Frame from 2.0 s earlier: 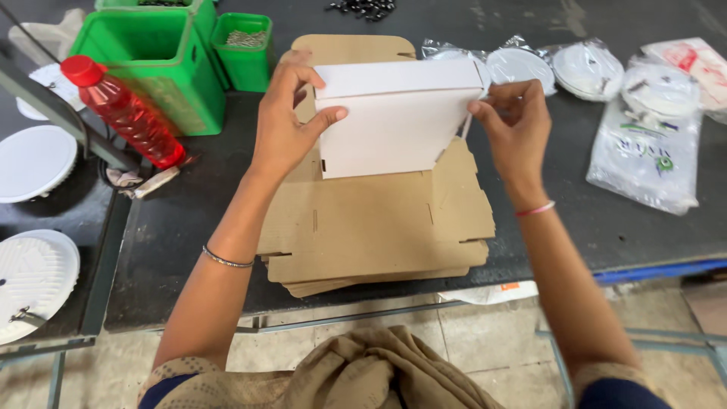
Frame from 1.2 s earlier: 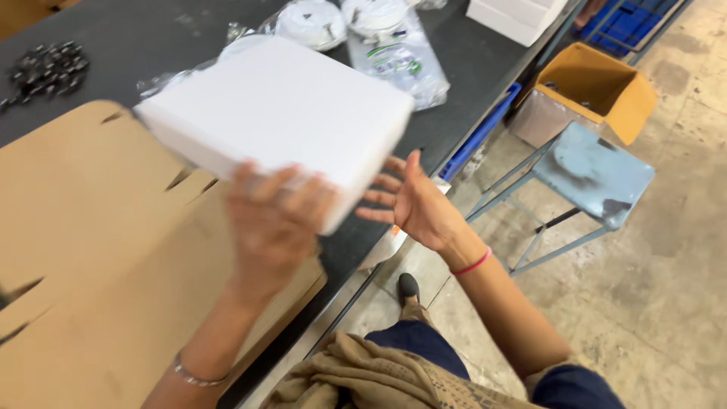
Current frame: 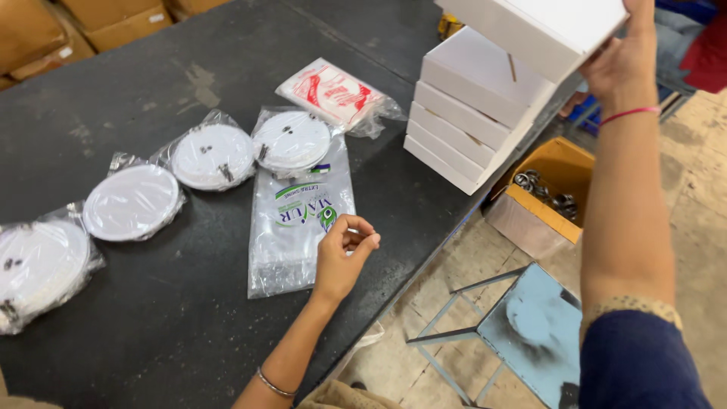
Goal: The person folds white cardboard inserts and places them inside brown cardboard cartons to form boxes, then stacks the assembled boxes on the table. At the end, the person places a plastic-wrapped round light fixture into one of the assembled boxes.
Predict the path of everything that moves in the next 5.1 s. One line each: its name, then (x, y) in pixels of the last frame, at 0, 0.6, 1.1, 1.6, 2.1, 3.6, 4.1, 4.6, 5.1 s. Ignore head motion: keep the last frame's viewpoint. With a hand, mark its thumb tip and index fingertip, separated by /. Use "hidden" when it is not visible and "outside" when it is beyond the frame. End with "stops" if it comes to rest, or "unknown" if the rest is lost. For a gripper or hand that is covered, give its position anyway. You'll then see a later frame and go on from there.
white cardboard box: (540, 25) (520, 45) hidden hidden hidden hidden hidden hidden hidden
white and brown folding cardboard box: outside outside outside outside outside (57, 389) (98, 367) (115, 372) (105, 390)
left hand: (377, 237)/(368, 231) (333, 267)/(329, 261) outside outside outside outside outside outside outside
right hand: outside/(588, 3) (566, 49)/(573, 56) (294, 243)/(299, 229) outside outside outside outside outside outside

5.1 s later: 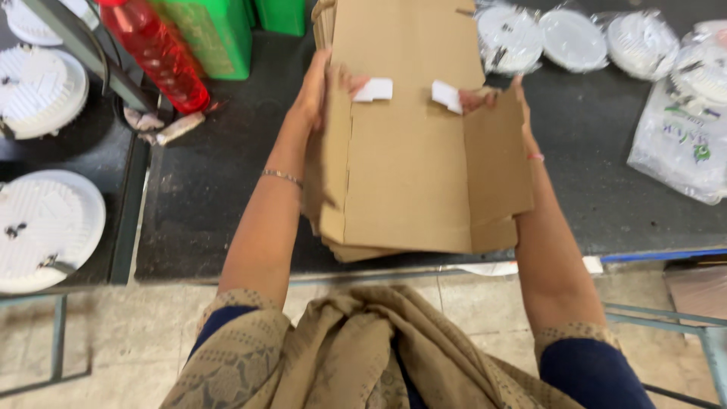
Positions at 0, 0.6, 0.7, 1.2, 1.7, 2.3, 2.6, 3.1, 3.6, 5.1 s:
white and brown folding cardboard box: (407, 153) (428, 158) (432, 160) (427, 164) (418, 163) (422, 162) (418, 149) (424, 145) (417, 145) (430, 153)
left hand: (332, 32)/(360, 72) (379, 274)/(368, 244) (388, 269)/(378, 239) (371, 223)/(369, 207) (362, 185)/(354, 153) (346, 187)/(330, 160) (294, 85)/(332, 92) (370, 58)/(367, 89) (339, 56)/(360, 77) (369, 109)/(354, 84)
right hand: (519, 63)/(469, 89) (460, 268)/(465, 248) (437, 269)/(447, 251) (389, 279)/(405, 226) (380, 278)/(390, 229) (426, 232)/(410, 219) (424, 207)/(424, 202) (421, 213)/(418, 207) (417, 214)/(413, 209) (387, 222)/(410, 197)

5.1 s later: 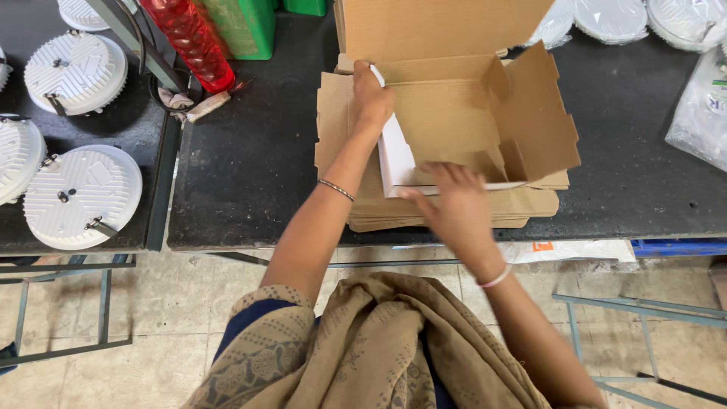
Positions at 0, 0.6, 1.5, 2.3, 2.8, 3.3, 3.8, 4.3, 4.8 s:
white and brown folding cardboard box: (445, 123) (474, 108) (429, 117) (454, 110) (453, 106) (454, 107) (438, 110) (419, 123) (422, 119)
left hand: (387, 84)/(372, 59) (428, 167)/(429, 135) (442, 139)/(427, 129) (457, 199)/(430, 173) (438, 156)/(434, 132) (454, 178)/(448, 165) (460, 181)/(445, 177) (424, 194)/(463, 173) (410, 210)/(395, 177)
right hand: (401, 191)/(424, 165) (459, 186)/(461, 171) (546, 155)/(524, 126) (519, 183)/(514, 158) (516, 154)/(507, 137) (496, 183)/(489, 153) (481, 167)/(480, 144) (563, 70)/(569, 52) (578, 30)/(588, 6)

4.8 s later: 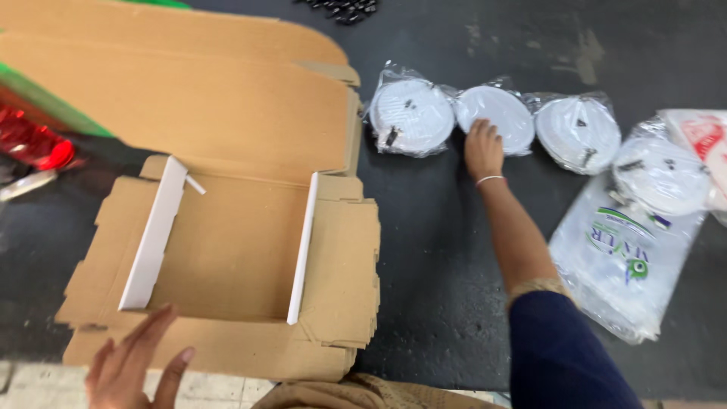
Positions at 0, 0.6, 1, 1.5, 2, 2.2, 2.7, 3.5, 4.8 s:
white and brown folding cardboard box: (233, 244) (233, 244) (233, 244) (262, 221) (281, 218) (269, 223) (269, 219) (252, 179) (263, 171)
plastic-wrapped round light fixture: (495, 118) (513, 168) (263, 234) (236, 241) (236, 241) (236, 241) hidden hidden hidden
left hand: (188, 350)/(171, 311) (111, 286)/(92, 263) (90, 212)/(81, 193) (138, 106)/(85, 65) (185, 125)/(144, 94) (136, 195)/(135, 158) (159, 323)/(157, 254) (90, 153)/(64, 132) (71, 88)/(75, 93)
right hand: (473, 133)/(483, 111) (576, 159)/(568, 151) (347, 208)/(339, 193) (366, 171)/(385, 155) (316, 159)/(319, 129) (313, 221)/(310, 187) (288, 333)/(300, 258) (326, 204)/(319, 179) (316, 176)/(334, 146)

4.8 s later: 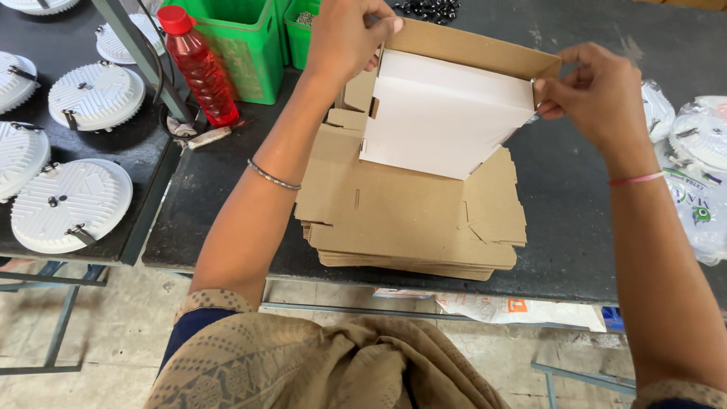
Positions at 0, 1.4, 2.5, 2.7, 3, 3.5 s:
white and brown folding cardboard box: (443, 108) (437, 118) outside outside outside outside
left hand: (397, 22)/(390, 27) (397, 87)/(380, 66) outside/(704, 179) outside outside outside
right hand: (541, 83)/(553, 64) (497, 128)/(513, 138) (643, 298)/(647, 297) (618, 384)/(622, 377) outside/(648, 406) outside

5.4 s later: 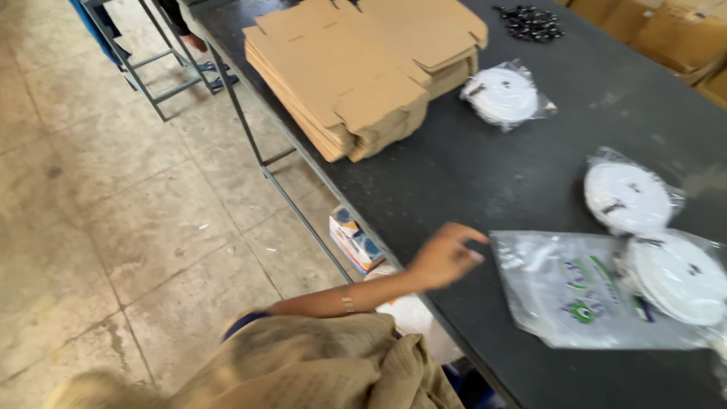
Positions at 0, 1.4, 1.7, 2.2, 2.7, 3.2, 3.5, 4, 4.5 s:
white and brown folding cardboard box: (346, 62) (347, 64) (329, 52) (348, 82) (329, 50) (346, 72) (360, 85) (355, 87) (353, 82)
left hand: (476, 258)/(481, 242) (285, 42)/(278, 35) (277, 43)/(272, 31) (230, 13)/(244, 16) (295, 56)/(310, 26) (335, 50)/(343, 42) (356, 4)/(360, 16) (365, 45)/(373, 36) outside/(371, 9)
right hand: (629, 381)/(617, 372) (365, 134)/(401, 145) (363, 111)/(392, 121) (354, 131)/(373, 129) (334, 90)/(358, 85) (372, 69)/(379, 81) (407, 64)/(410, 72) (382, 61)/(396, 60) (428, 29)/(403, 47)

